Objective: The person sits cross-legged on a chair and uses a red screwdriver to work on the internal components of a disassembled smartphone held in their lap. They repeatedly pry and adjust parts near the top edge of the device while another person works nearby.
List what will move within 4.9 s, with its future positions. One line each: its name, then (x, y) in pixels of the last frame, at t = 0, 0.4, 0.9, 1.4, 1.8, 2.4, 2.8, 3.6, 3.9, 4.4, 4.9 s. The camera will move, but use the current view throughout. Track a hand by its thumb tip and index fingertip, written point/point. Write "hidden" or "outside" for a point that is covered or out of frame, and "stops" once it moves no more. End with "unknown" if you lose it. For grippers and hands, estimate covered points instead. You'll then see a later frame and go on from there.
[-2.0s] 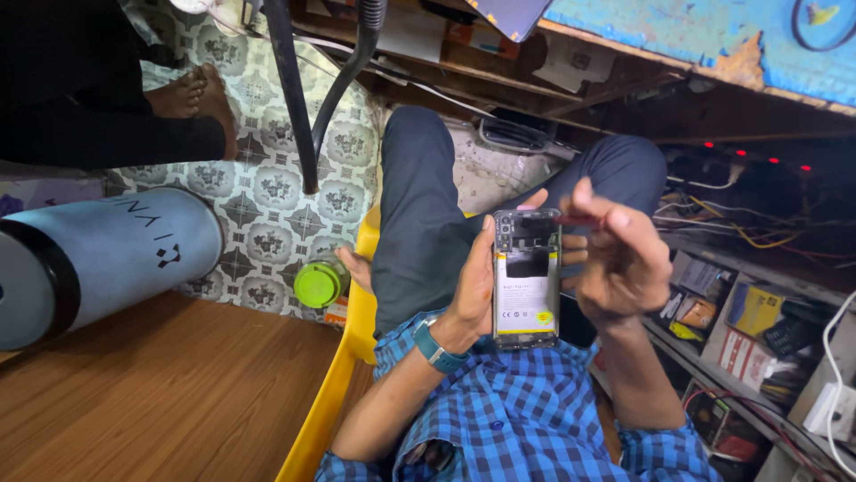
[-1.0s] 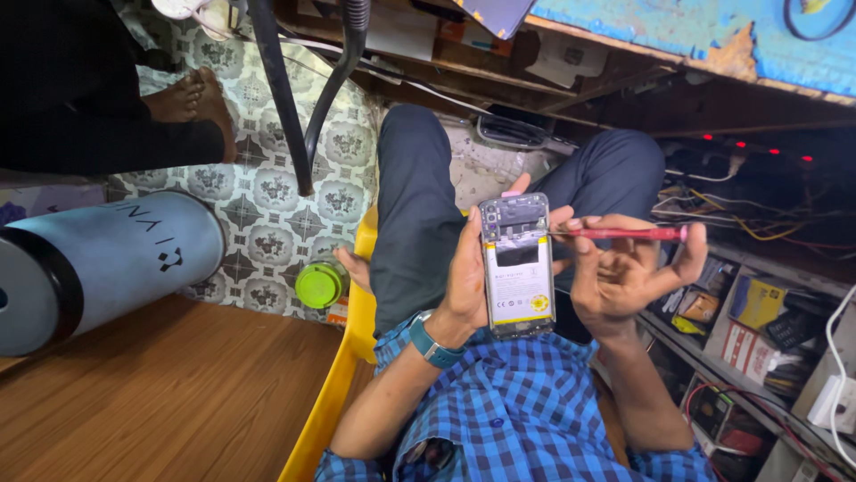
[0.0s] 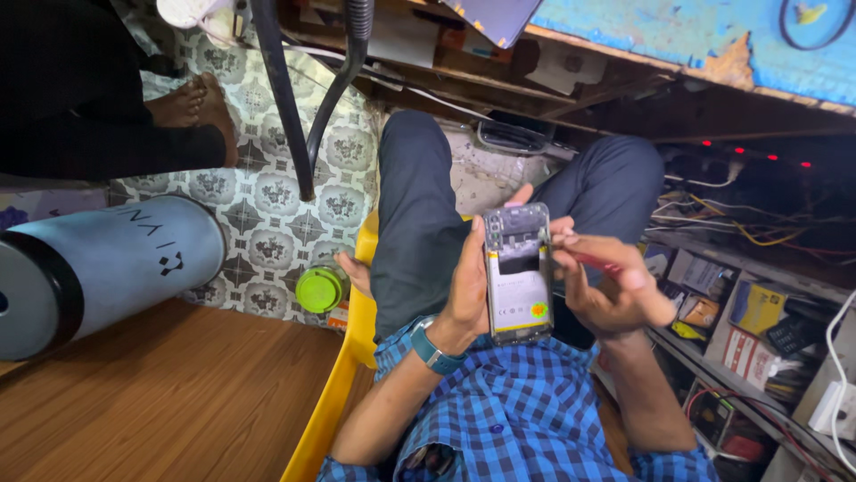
disassembled smartphone: (519, 274) (513, 275) (517, 276) (511, 320) (522, 276) (518, 271) stops
red screwdriver: (594, 261) (569, 259) (571, 253) (578, 252) (583, 250) (588, 257) (571, 247) (591, 243) (622, 232) (620, 223) (617, 224)
black motherboard cover: (516, 226) (509, 225) (513, 226) (507, 276) (517, 225) (515, 220) (515, 221) (519, 215) (514, 212) (520, 215) (522, 214)
left hand: (472, 214)/(527, 185) (467, 217)/(518, 187) (473, 221)/(523, 190) (468, 266)/(513, 237) (473, 213)/(528, 181) (472, 210)/(526, 178) (474, 213)/(526, 182) (476, 203)/(529, 177) (469, 199)/(526, 170) (474, 204)/(531, 176) (478, 205)/(530, 180)
right hand: (567, 246)/(594, 243) (561, 269)/(594, 267) (569, 268)/(595, 263) (558, 304)/(587, 305) (600, 260)/(627, 258) (581, 251)/(628, 251) (554, 255)/(600, 239) (569, 244)/(626, 246) (590, 238)/(698, 232) (584, 228)/(636, 209) (542, 231)/(598, 197)

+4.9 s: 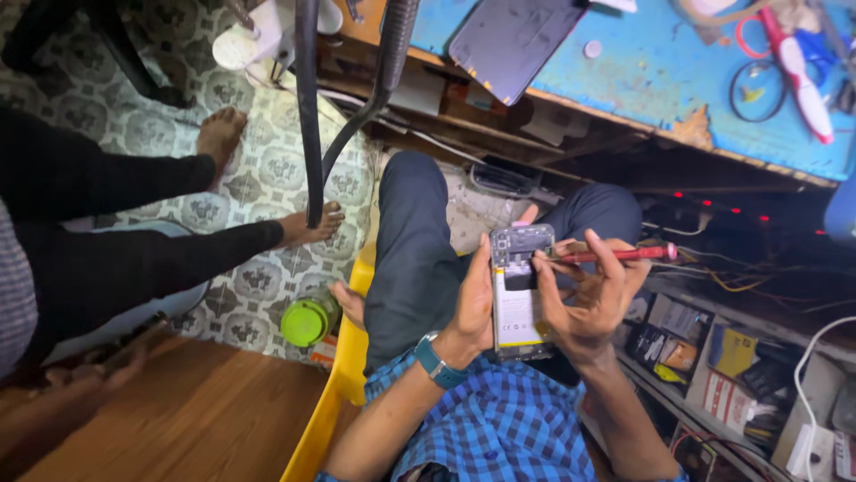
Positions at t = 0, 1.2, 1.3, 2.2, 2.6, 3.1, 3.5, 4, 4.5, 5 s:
disassembled smartphone: (520, 293) (504, 296) (502, 293) (509, 292) (506, 292) (507, 291) (506, 294) (502, 305) (507, 307) (512, 304)
red screwdriver: (613, 254) hidden hidden (536, 259) (520, 276) hidden hidden hidden hidden (519, 285)
black motherboard cover: (523, 244) (501, 247) (499, 247) (510, 242) (511, 243) (511, 245) (512, 247) (519, 249) stops
left hand: (482, 234)/(530, 213) (458, 235)/(509, 207) (457, 237)/(508, 209) (471, 236)/(519, 217) (468, 237)/(518, 212) (465, 246)/(517, 211) (471, 246)/(517, 217) (474, 249)/(517, 223) (478, 246)/(523, 219) (481, 244)/(524, 220)
right hand: (542, 259)/(596, 229) outside unknown

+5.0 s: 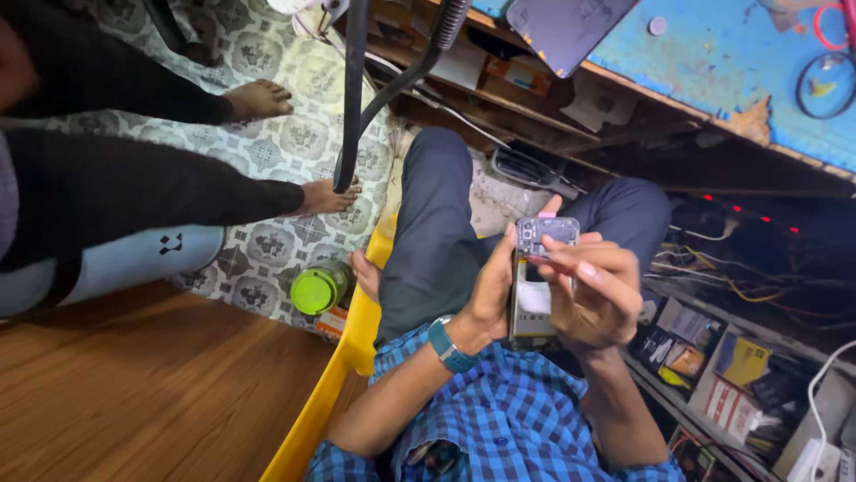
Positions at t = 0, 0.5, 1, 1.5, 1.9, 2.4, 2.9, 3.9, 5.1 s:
disassembled smartphone: (536, 285) (539, 284) (544, 289) (530, 283) (525, 283) (534, 281) (534, 282) (530, 287) (536, 305)
red screwdriver: (554, 264) (584, 247) (635, 248) outside (791, 23) (599, 222) (596, 224) (571, 243) hidden
black motherboard cover: (547, 233) (547, 230) (548, 242) (532, 232) (526, 236) (535, 237) (533, 237) (529, 240) (531, 255)
left hand: (512, 221)/(557, 200) (508, 224)/(553, 205) (510, 227)/(560, 207) (493, 221)/(543, 194) (486, 222)/(536, 196) (504, 221)/(542, 195) (503, 222)/(541, 194) (502, 228)/(540, 204) (515, 241)/(562, 245)
right hand: (544, 265)/(589, 260) (559, 261)/(640, 230) (615, 250)/(727, 244) (726, 20)/outside (722, 61)/(828, 20) (588, 228)/(681, 202) (580, 230)/(665, 214) (562, 240)/(615, 238) (567, 238)/(587, 228)

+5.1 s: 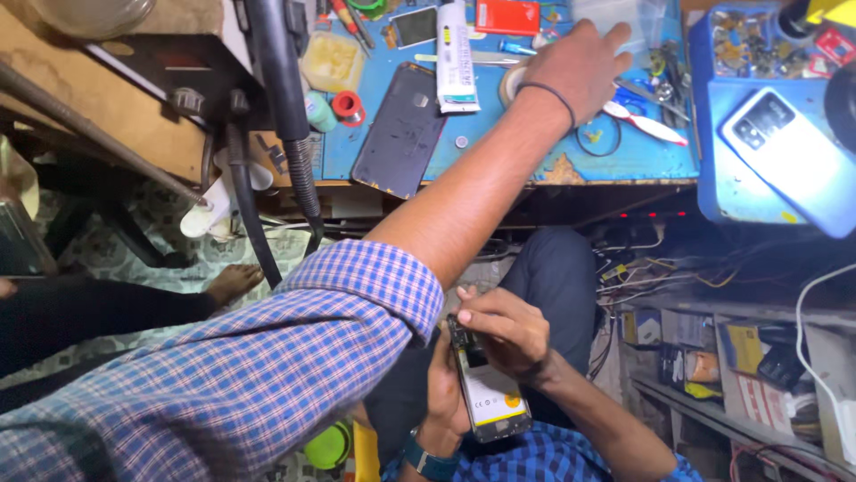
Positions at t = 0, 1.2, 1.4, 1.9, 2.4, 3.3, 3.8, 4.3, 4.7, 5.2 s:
disassembled smartphone: (487, 378) (489, 363) (490, 360) (481, 360) (476, 335) (456, 353) (462, 351) (466, 349) (459, 345) (468, 352)
red screwdriver: hidden hidden (490, 300) (515, 291) (537, 255) (545, 112) (531, 294) (477, 341) (478, 374) (510, 279)
black motherboard cover: (465, 335) (481, 320) (480, 319) (469, 317) (463, 288) (440, 309) (446, 307) (448, 309) (450, 335) (463, 335)
left hand: (448, 328)/(486, 316) (447, 322)/(489, 313) (458, 327)/(489, 316) (442, 319)/(469, 286) (422, 289)/(453, 254) (401, 313)/(435, 271) (407, 309)/(449, 269) (413, 308)/(454, 271) (407, 310)/(444, 272) (458, 333)/(456, 276)
right hand: (466, 318)/(467, 309) (491, 316)/(487, 296) (485, 310)/(503, 285) (498, 306)/(561, 267) (519, 264)/(536, 234) (491, 140)/(552, 92) (506, 312)/(508, 281) (485, 333)/(467, 322) (475, 367)/(463, 347) (494, 298)/(486, 288)

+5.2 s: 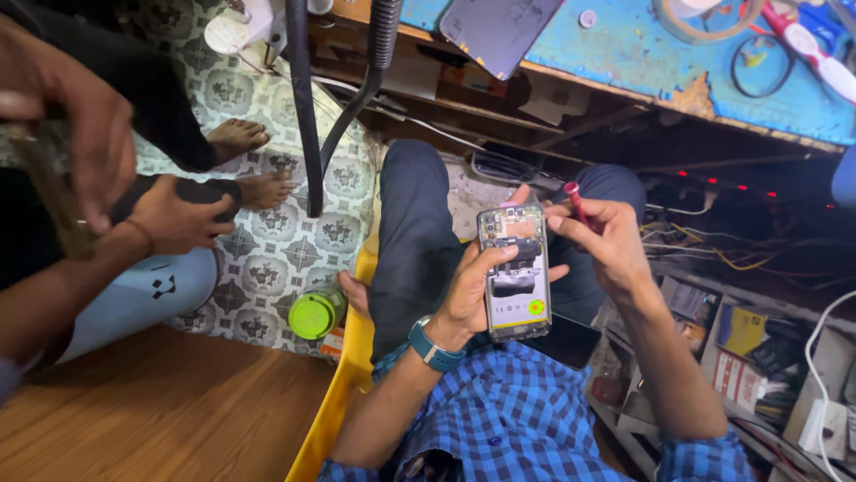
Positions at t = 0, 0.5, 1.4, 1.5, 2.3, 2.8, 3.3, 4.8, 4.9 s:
disassembled smartphone: (515, 272) (516, 275) (513, 272) (514, 273) (524, 281) (525, 278) (518, 281) (522, 285) (525, 289)
red screwdriver: (579, 208) (578, 207) (557, 278) (564, 267) (589, 207) (588, 198) (575, 214) (631, 235) (655, 222)
black motherboard cover: (515, 253) (517, 258) (513, 254) (516, 255) (522, 234) (526, 231) (518, 236) (517, 242) (520, 245)
left hand: (514, 249)/(522, 188) (519, 253)/(528, 195) (470, 214)/(525, 190) (473, 217)/(526, 193) (518, 244)/(540, 205) (512, 231)/(539, 228) (519, 237)/(534, 232) (523, 240)/(540, 235) (524, 242)/(543, 237)
right hand: (554, 224)/(546, 212) (551, 221)/(547, 217) (531, 270)/(565, 271) (533, 266)/(568, 264) (547, 221)/(562, 210) (547, 221)/(565, 207) (546, 230)/(541, 220) (602, 230)/(644, 192) (615, 228)/(648, 186)

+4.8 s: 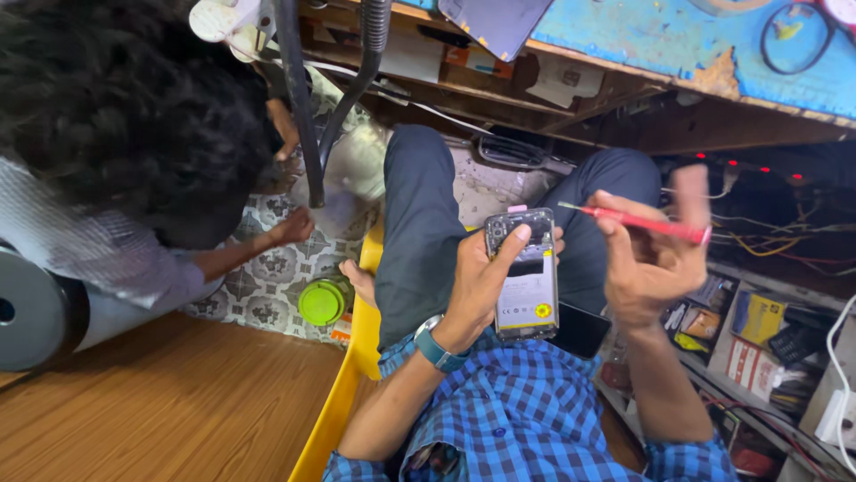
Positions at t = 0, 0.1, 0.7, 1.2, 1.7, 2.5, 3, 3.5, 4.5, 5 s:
red screwdriver: (639, 222) (665, 209) (579, 245) (561, 254) (581, 267) (582, 231) (593, 229) (593, 225) (564, 237) (568, 235)
black motherboard cover: (520, 230) (523, 233) (522, 229) (520, 229) (525, 249) (523, 253) (532, 248) (538, 249) (519, 242) (519, 242)
left hand: (526, 228)/(544, 223) (527, 230)/(547, 224) (521, 232)/(542, 223) (483, 217)/(540, 202) (481, 212)/(541, 199) (535, 256)/(538, 203) (509, 233)/(506, 191) (515, 233)/(536, 224) (536, 239)/(540, 231) (524, 230)/(534, 231)
right hand: (609, 217)/(654, 177) (622, 215)/(658, 170) (557, 240)/(559, 203) (548, 255)/(546, 207) (549, 260)/(551, 237) (554, 254)/(553, 241) (559, 248)/(556, 240) (564, 238)/(556, 230) (556, 237)/(557, 227) (555, 235)/(557, 226)

